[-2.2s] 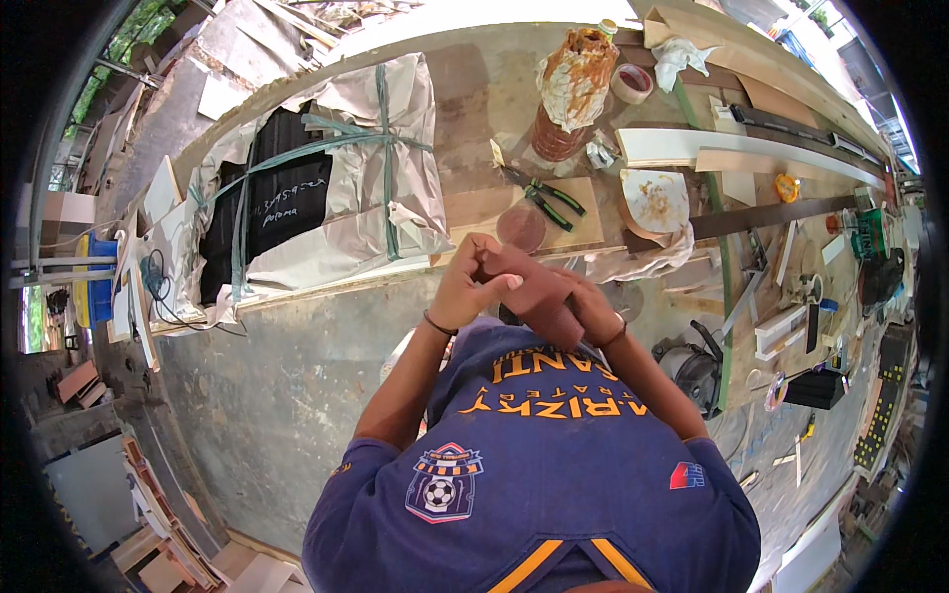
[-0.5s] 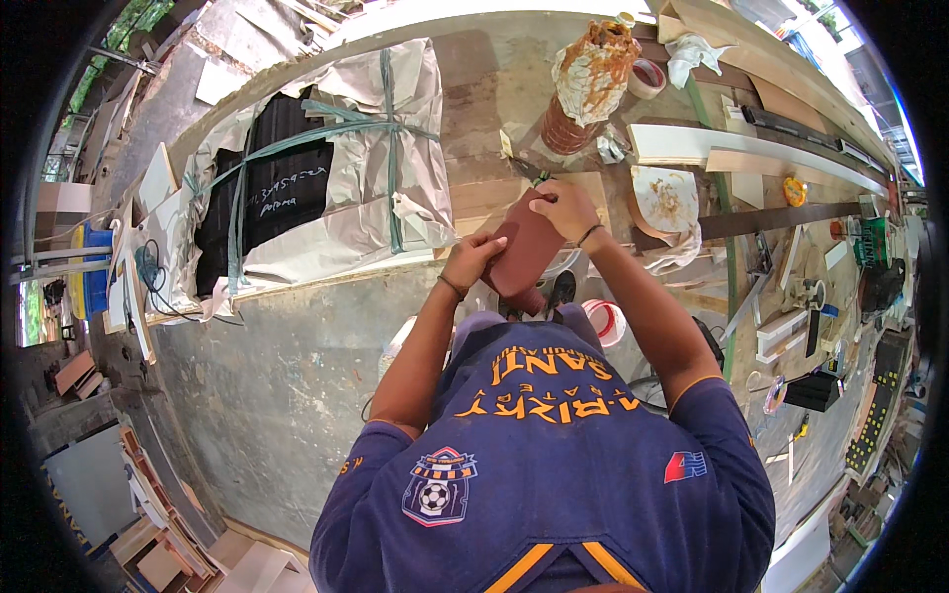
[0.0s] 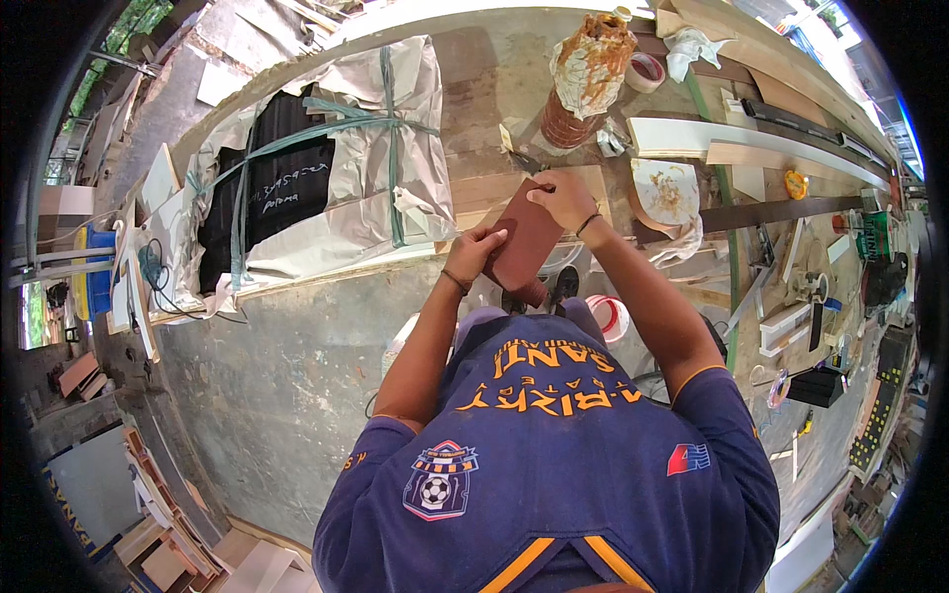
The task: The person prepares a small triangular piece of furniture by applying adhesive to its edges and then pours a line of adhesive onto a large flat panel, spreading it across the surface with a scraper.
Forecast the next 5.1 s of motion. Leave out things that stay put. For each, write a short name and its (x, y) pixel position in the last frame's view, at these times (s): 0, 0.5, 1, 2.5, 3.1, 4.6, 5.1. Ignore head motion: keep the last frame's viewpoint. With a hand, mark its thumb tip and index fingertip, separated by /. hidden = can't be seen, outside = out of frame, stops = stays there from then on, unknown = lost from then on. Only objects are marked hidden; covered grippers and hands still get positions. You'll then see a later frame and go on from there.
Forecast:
reddish-brown sandpaper sheet: (523, 237) (536, 298) (574, 319) (675, 94) stops
curved blue sanding block: hidden hidden hidden (648, 291) (588, 194) (598, 169) (598, 169)
white glue-stained scraper: (666, 191) (666, 191) (666, 191) (666, 191) (663, 190) (752, 280) (714, 277)
large paper-wrapped adhesive bottle: (586, 79) (586, 79) (586, 79) (586, 79) (586, 79) (612, 57) (676, 208)
left hand: (503, 233)/(507, 235) (545, 283)/(546, 275) (587, 304)/(585, 299) (666, 141)/(662, 146) (580, 190)/(566, 179) (636, 90)/(602, 22) (676, 250)/(691, 172)
right hand: (530, 195)/(537, 187) (567, 278)/(554, 253) (594, 309)/(602, 299) (667, 308)/(665, 305) (656, 223)/(668, 200) (768, 308)/(768, 283) (743, 307)/(738, 273)

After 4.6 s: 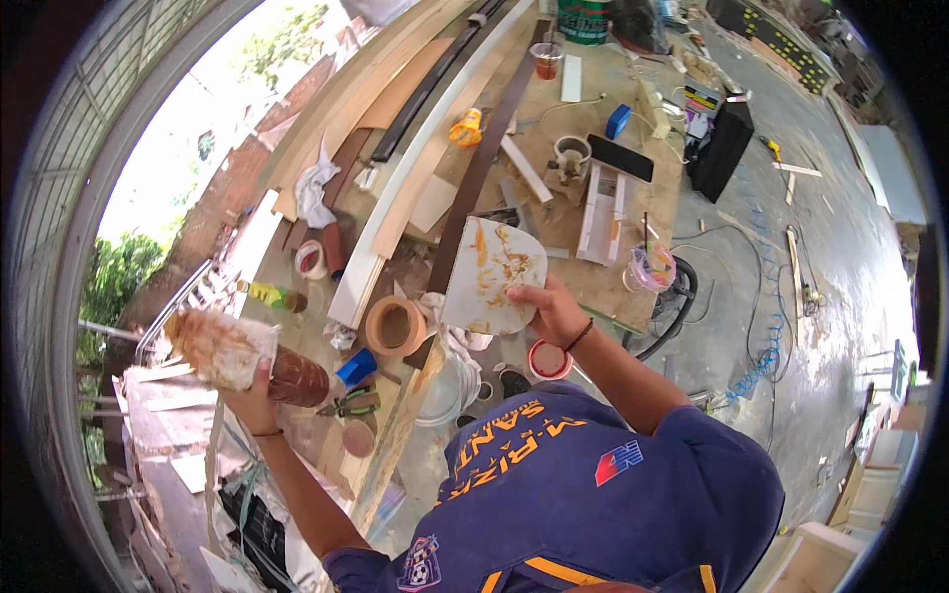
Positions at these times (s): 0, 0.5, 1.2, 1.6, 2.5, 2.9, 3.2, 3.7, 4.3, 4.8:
curved blue sanding block: (356, 368) (356, 368) (356, 368) (356, 368) (356, 368) (356, 368) (356, 368) (356, 368) (362, 360) (346, 433)
white glue-stained scraper: (495, 276) (458, 334) (450, 368) (445, 378) (407, 285) (428, 264) (458, 256) (451, 287) (444, 319) (417, 379)
large paper-wrapped adhesive bottle: (245, 360) (335, 394) (336, 411) (335, 409) (315, 401) (279, 373) (248, 359) (248, 353) (254, 350) (254, 350)
left hand: (266, 360)/(224, 350) (346, 431)/(318, 366) (332, 449)/(307, 395) (329, 449)/(305, 397) (334, 428)/(296, 377) (302, 390)/(260, 362) (271, 364)/(237, 359) (273, 347)/(246, 351) (357, 365)/(347, 356) (348, 440)/(343, 438)
right hand: (509, 292)/(498, 265) (480, 336)/(457, 314) (469, 365)/(443, 348) (466, 377)/(438, 361) (428, 315)/(412, 277) (450, 295)/(424, 251) (481, 288)/(455, 244) unknown

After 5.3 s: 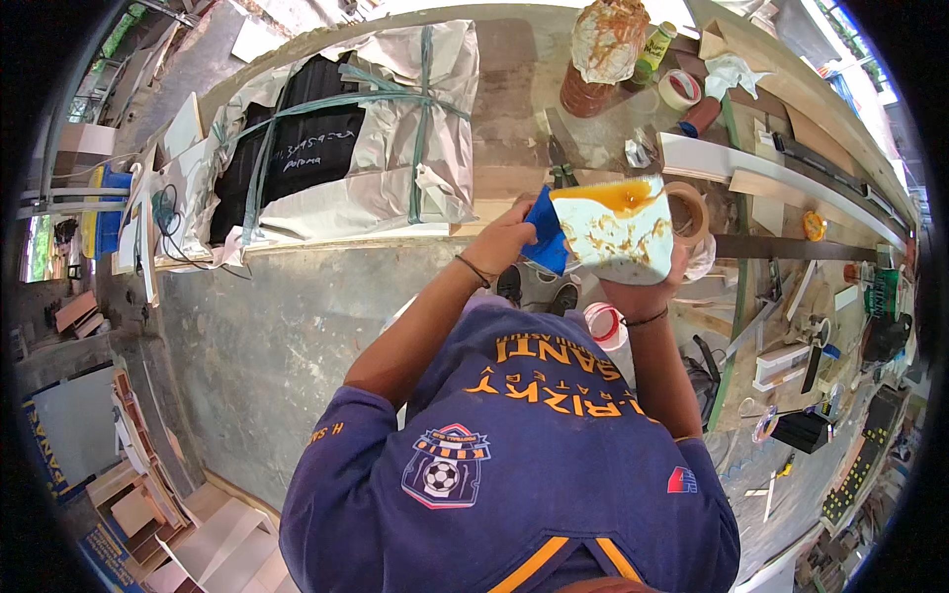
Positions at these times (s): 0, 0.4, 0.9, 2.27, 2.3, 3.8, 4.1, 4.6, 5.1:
curved blue sanding block: (546, 231) (526, 221) (518, 228) (513, 224) (514, 224) (515, 194) (527, 185) (540, 171) (540, 192)
white glue-stained scraper: (615, 230) (551, 261) (544, 266) (549, 247) (550, 247) (623, 245) (679, 249) (686, 255) (701, 258)
left hand: (532, 238)/(545, 201) (518, 236)/(549, 210) (517, 226)/(540, 214) (510, 227)/(531, 215) (510, 227)/(531, 214) (499, 188)/(521, 178) (509, 187)/(523, 178) (525, 193)/(512, 156) (510, 165)/(533, 173)
right hand: (663, 244)/(627, 207) (555, 325)/(552, 259) (546, 324)/(541, 270) (552, 308)/(540, 257) (553, 308)/(542, 257) (617, 288)/(626, 235) (742, 276)/(700, 224) (752, 286)/(711, 227) (767, 300)/(731, 232)

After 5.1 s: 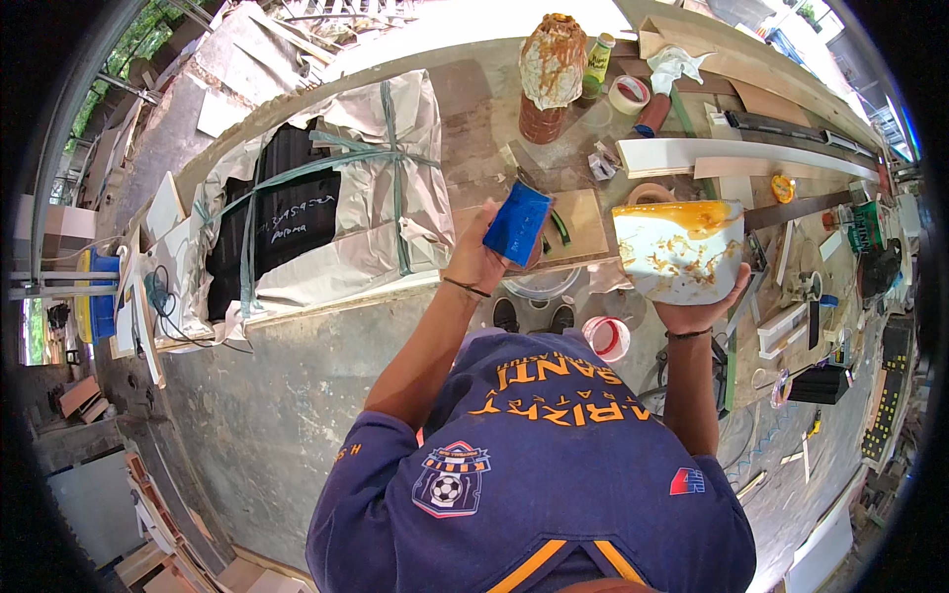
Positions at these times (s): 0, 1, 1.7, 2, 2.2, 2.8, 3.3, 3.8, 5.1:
curved blue sanding block: (517, 224) (501, 252) (499, 279) (507, 272) (511, 264) (514, 240) (526, 182) (564, 173) (554, 172)
white glue-stained scraper: (679, 251) (552, 265) (543, 272) (553, 275) (559, 272) (587, 253) (667, 248) (706, 279) (662, 258)
left hand: (485, 204)/(508, 207) (507, 235)/(532, 223) (526, 248)/(543, 234) (519, 245)/(538, 239) (514, 239)/(535, 243) (500, 216)/(530, 218) (499, 159)/(511, 171) (549, 162)/(544, 163) (539, 277)/(516, 232)
right hand: (750, 272)/(703, 219) (565, 322)/(546, 274) (555, 333)/(535, 284) (561, 334)/(542, 284) (563, 330)/(547, 281) (585, 307)/(578, 256) (718, 268)/(676, 224) (762, 304)/(730, 253) (725, 273)/(678, 232)

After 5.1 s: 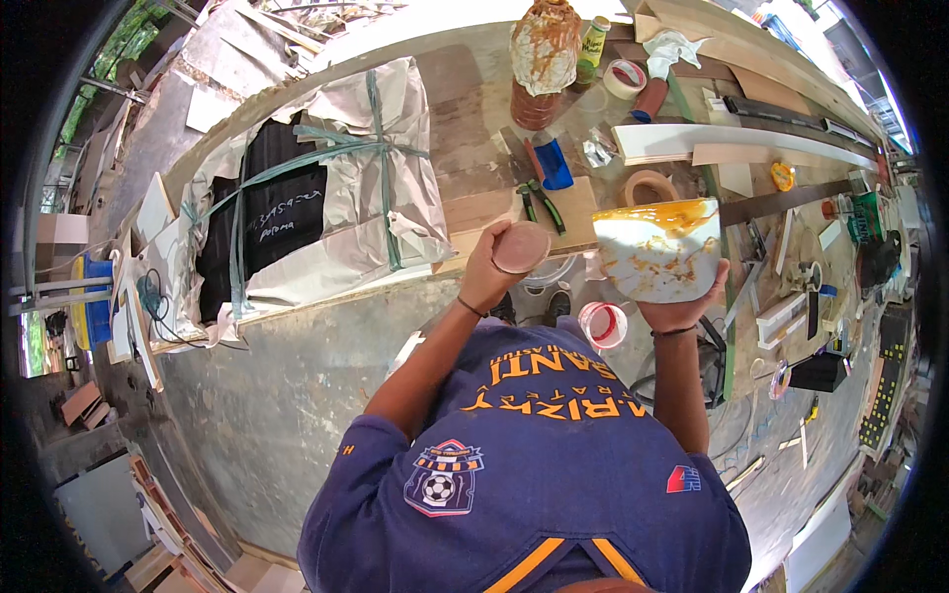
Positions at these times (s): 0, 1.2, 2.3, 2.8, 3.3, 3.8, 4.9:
white glue-stained scraper: (660, 249) (592, 261) (605, 270) (586, 248) (582, 241) (602, 277) (582, 273)
round reddish sanding disc: (520, 248) (541, 232) (521, 212) (529, 215) (534, 216) (511, 216) (520, 226)
left hand: (534, 268)/(508, 222) (550, 263)/(513, 205) (519, 240)/(497, 200) (516, 235)/(536, 198) (517, 236)/(538, 212) (475, 221)/(507, 201) (488, 223)/(519, 212)
right hand: (725, 265)/(676, 222) (589, 332)/(584, 245) (615, 328)/(599, 266) (605, 332)/(580, 235) (607, 316)/(577, 239) (612, 350)/(589, 273) (590, 337)/(570, 273)

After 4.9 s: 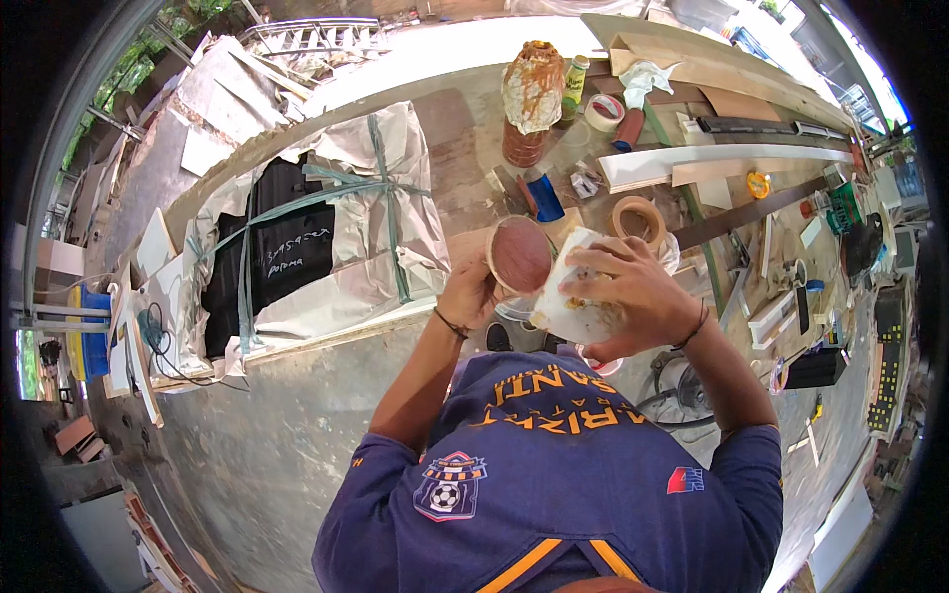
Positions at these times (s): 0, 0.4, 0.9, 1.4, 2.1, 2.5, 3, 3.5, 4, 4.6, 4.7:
white glue-stained scraper: (581, 289) (634, 257) (581, 250) (574, 238) (625, 273) (542, 260) (567, 253) (544, 262) (596, 271) (577, 245) (554, 241)
round reddish sanding disc: (520, 254) (513, 231) (532, 238) (538, 244) (494, 219) (500, 235) (511, 258) (501, 261) (496, 238) (515, 220) (516, 216)
left hand: (492, 252)/(519, 241) (489, 246)/(499, 216) (516, 260)/(506, 226) (515, 265)/(508, 230) (467, 234)/(475, 206) (492, 246)/(509, 222) (492, 247)/(518, 234) (520, 262)/(526, 231) (480, 241)/(502, 226) (493, 238)/(509, 206) (497, 244)/(512, 213)
right hand: (594, 347)/(571, 290) (649, 328)/(621, 236) (578, 324)/(577, 235) (580, 289)/(573, 219) (645, 321)/(596, 255) (554, 342)/(536, 258) (584, 330)/(560, 264) (570, 336)/(536, 280) (613, 338)/(592, 282) (578, 315)/(572, 224) (560, 316)/(555, 229)

